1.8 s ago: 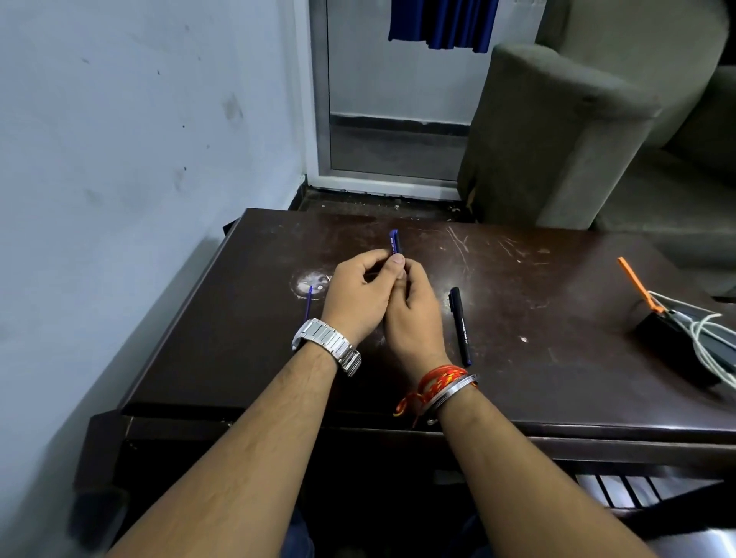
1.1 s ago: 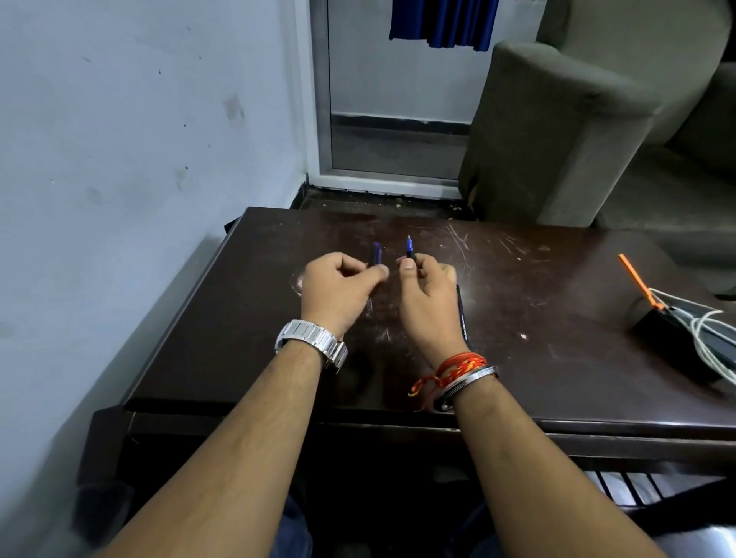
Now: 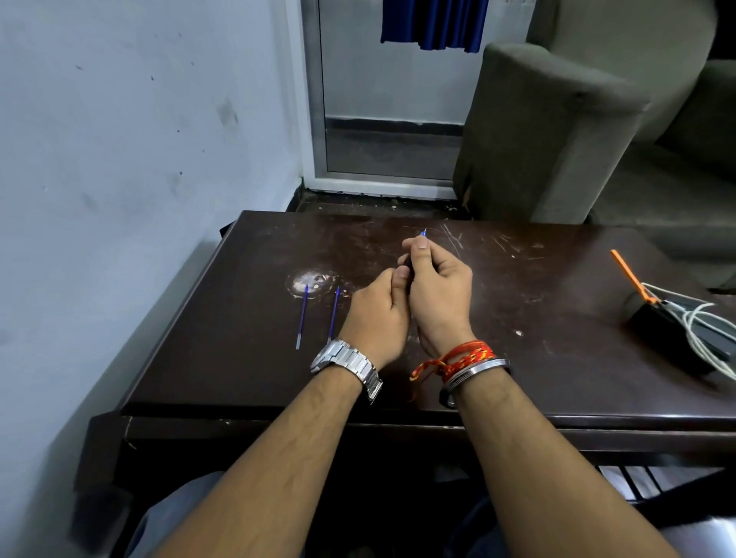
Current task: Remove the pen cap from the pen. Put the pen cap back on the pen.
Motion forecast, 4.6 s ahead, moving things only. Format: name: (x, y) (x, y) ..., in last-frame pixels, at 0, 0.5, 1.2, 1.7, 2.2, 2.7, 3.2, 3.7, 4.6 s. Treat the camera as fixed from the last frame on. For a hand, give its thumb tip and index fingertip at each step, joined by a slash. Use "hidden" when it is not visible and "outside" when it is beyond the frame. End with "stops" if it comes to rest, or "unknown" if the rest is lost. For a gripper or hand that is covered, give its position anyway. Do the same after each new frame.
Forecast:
black pen barrel: (406, 266) (392, 264) (385, 263) (385, 269) (386, 268) (389, 271) (389, 276) (383, 279) (381, 296)
blue-tipped pen grip section: (421, 237) (400, 241) (386, 242) (387, 247) (386, 249) (393, 251) (402, 246) (443, 237) (401, 325)
left hand: (402, 265)/(406, 290) (386, 261)/(396, 283) (382, 267)/(387, 290) (383, 272)/(385, 294) (384, 269)/(385, 295) (386, 276)/(383, 297) (388, 278)/(383, 302) (380, 277)/(375, 303) (389, 290)/(380, 310)
right hand: (419, 240)/(398, 250) (408, 246)/(409, 233) (394, 240)/(414, 232) (387, 255)/(406, 240) (398, 254)/(406, 241) (401, 257)/(406, 243) (402, 248)/(413, 238) (439, 237)/(451, 231) (404, 323)/(417, 325)

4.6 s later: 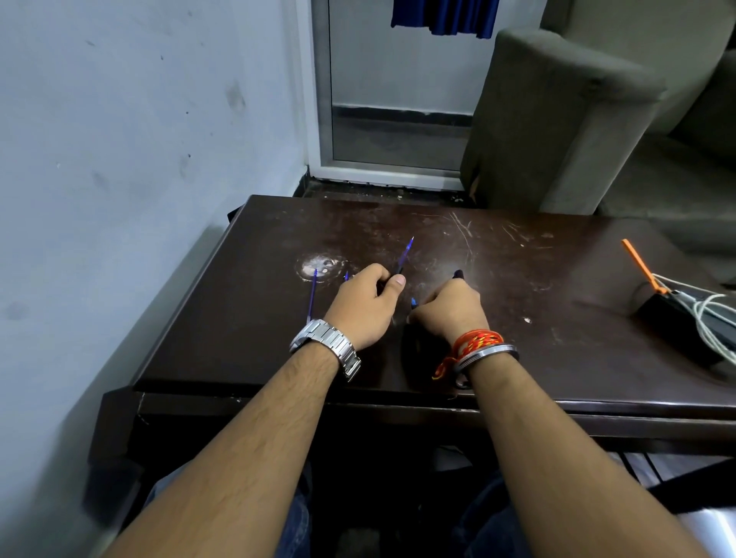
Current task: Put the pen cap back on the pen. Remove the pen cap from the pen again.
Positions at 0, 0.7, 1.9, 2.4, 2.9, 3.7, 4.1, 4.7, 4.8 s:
black pen barrel: (391, 280) (395, 287) (398, 297) (396, 297) (388, 293) (327, 248) (334, 251) (362, 264) (368, 268)
blue-tipped pen grip section: (414, 305) (425, 315) (425, 315) (425, 315) (425, 315) (425, 315) (425, 315) hidden hidden
blue ink refill: (405, 254) (413, 257) (448, 286) (441, 288) (442, 298) (443, 317) stops
blue ink refill: (346, 276) (346, 276) (346, 276) (346, 276) (346, 276) (347, 290) (348, 297) (409, 236) (423, 223)
left hand: (400, 273)/(390, 293) (408, 283)/(399, 302) (408, 298)/(401, 302) (407, 296)/(400, 304) (398, 289)/(389, 303) (330, 242)/(333, 267) (338, 245)/(336, 270) (372, 260)/(369, 276) (382, 265)/(382, 278)
right hand: (413, 308)/(425, 310) (425, 276)/(408, 276) (449, 300)/(450, 296) (447, 294)/(446, 292) (405, 303)/(417, 310) (335, 327)/(336, 313) (358, 317)/(367, 311) (405, 248)/(397, 261) (413, 239)/(406, 239)

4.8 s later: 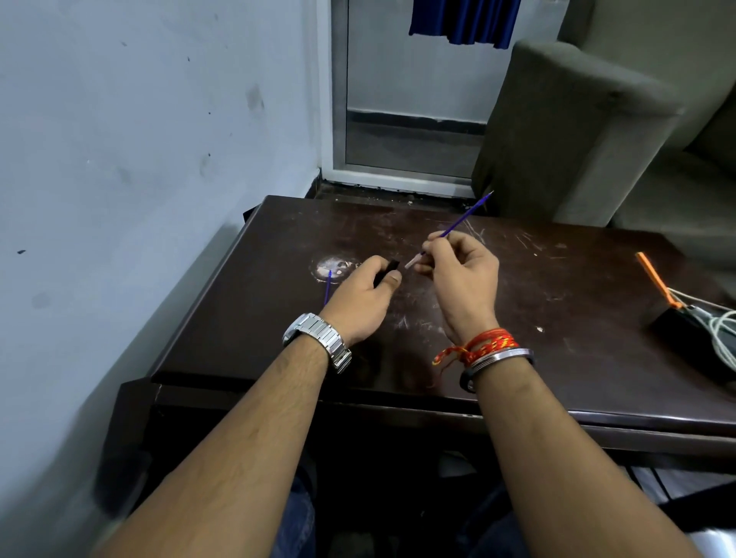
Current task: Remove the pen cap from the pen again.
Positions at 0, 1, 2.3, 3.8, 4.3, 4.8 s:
black pen barrel: (385, 272) (389, 278) (402, 297) stops
blue-tipped pen grip section: hidden hidden (449, 243) (438, 240) (422, 260) (422, 262)
blue ink refill: (450, 229) (408, 243) (419, 264) (420, 275) (412, 282) (411, 285)
left hand: (399, 269)/(399, 282) (407, 275)/(409, 283) (418, 300)/(412, 300) (419, 308)/(413, 310) (417, 302)/(411, 304) (418, 305)/(411, 303)
right hand: (431, 244)/(424, 244) (408, 251)/(404, 253) (445, 249)/(441, 241) (434, 250)/(430, 240) (414, 267)/(419, 268) (410, 269)/(422, 273)

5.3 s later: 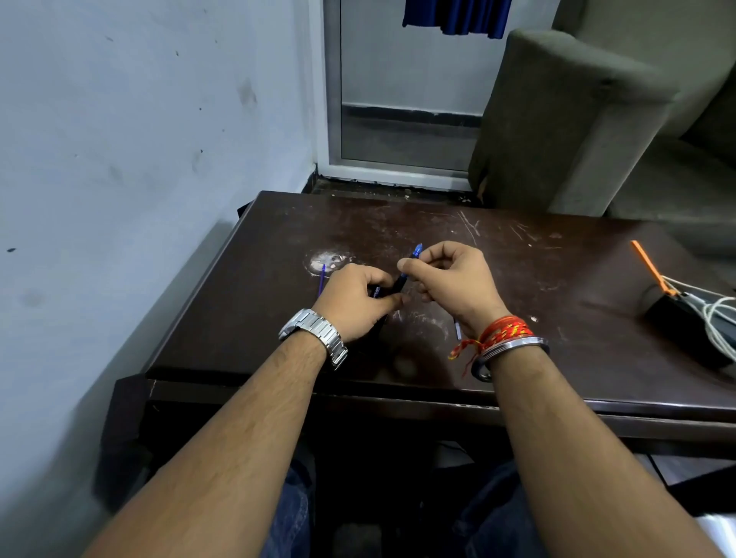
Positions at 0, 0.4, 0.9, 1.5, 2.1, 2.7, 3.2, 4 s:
black pen cap with blue clip: (375, 291) (373, 287) (374, 287) (373, 286) (372, 280) (367, 277) (368, 279) (366, 250)
blue-tipped pen grip section: (414, 254) (409, 249) (408, 250) (410, 247) (406, 243) (404, 241) (402, 241) (416, 231)
left hand: (410, 295)/(405, 292) (410, 290)/(402, 291) (413, 290)/(401, 292) (412, 290)/(402, 287) (398, 285)/(400, 283) (403, 278)/(403, 273) (401, 276)/(399, 286) (372, 258)/(378, 230)
right hand: (398, 261)/(414, 266) (397, 250)/(413, 256) (402, 253)/(405, 245) (399, 247)/(405, 247) (398, 247)/(397, 247) (397, 247)/(395, 245) (397, 249)/(388, 253) (405, 230)/(403, 233)

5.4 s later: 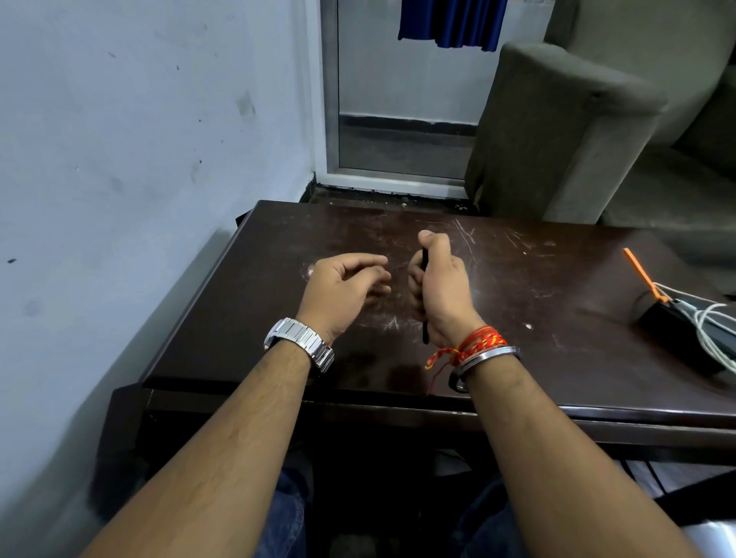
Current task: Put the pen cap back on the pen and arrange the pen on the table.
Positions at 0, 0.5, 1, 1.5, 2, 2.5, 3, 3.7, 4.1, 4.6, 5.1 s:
black pen barrel: (424, 293) (416, 293) (355, 288) (341, 297) (341, 296) hidden hidden (340, 289) stops
black pen cap with blue clip: (424, 257) (431, 239) (362, 257) (342, 278) (341, 279) hidden hidden (342, 274) stops
black pen barrel: hidden hidden hidden hidden (466, 308) (429, 296) (379, 253) (398, 269) (402, 270) (412, 270) (407, 272)
black pen cap with blue clip: hidden hidden hidden hidden (461, 289) (416, 249) (365, 233) (382, 281) (385, 288) (395, 294) (394, 293)
left hand: (378, 270)/(389, 264) (418, 327)/(411, 311) (353, 309)/(350, 304) (344, 315)/(335, 307) (352, 309)/(331, 307) (390, 259)/(391, 271) (373, 243)/(384, 238) (404, 284)/(397, 284) (411, 284)/(400, 286) (414, 278)/(407, 310) (407, 280)/(398, 305)
right hand: (424, 233)/(426, 275) (424, 243)/(404, 259) (431, 251)/(429, 258) (434, 253)/(428, 263) (466, 314)/(477, 312) (422, 272)/(417, 273) (382, 253)/(367, 254) (399, 248)/(400, 245) (416, 235)/(410, 250) (421, 234)/(409, 246) (406, 251)/(419, 241)

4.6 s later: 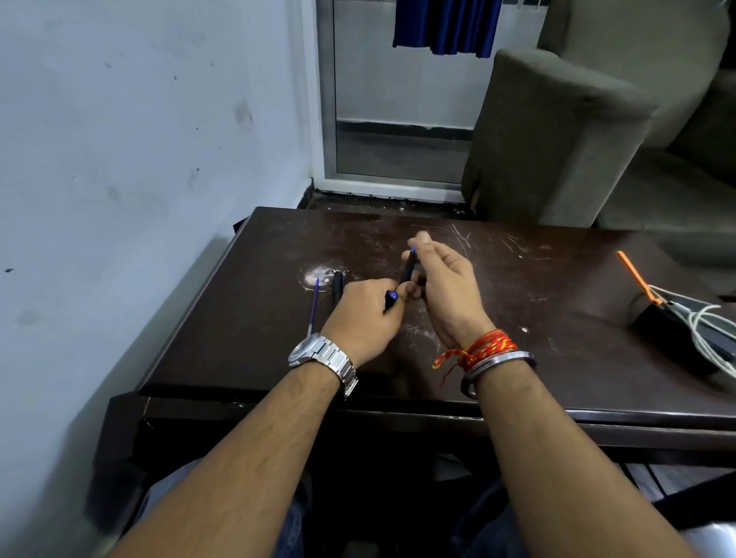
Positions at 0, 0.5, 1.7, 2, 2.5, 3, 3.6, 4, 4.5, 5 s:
black pen barrel: (406, 275) (402, 278) (397, 276) (399, 274) (394, 276) (389, 276) (375, 272) (378, 276) (402, 309) (408, 312)
black pen cap with blue clip: (390, 299) (389, 298) (385, 295) (382, 294) (380, 296) (370, 294) (360, 288) (363, 291) (372, 305) hidden
blue-tipped pen grip section: (413, 253) (411, 248) (408, 246) (408, 245) (407, 244) (460, 232) (393, 327) stops
left hand: (409, 283)/(401, 315) (401, 285)/(393, 310) (400, 281)/(393, 309) (403, 281)/(392, 307) (400, 282)/(387, 310) (392, 277)/(384, 307) (377, 271)/(370, 300) (379, 279)/(365, 305) (380, 304)/(374, 313) (390, 330)/(376, 331)
right hand: (415, 240)/(404, 252) (401, 257)/(413, 246) (400, 253)/(427, 238) (412, 253)/(426, 235) (407, 254)/(425, 239) (458, 233)/(480, 233) (384, 338)/(399, 332) (383, 285)/(382, 285) (410, 267)/(407, 274) (416, 261)/(416, 267)

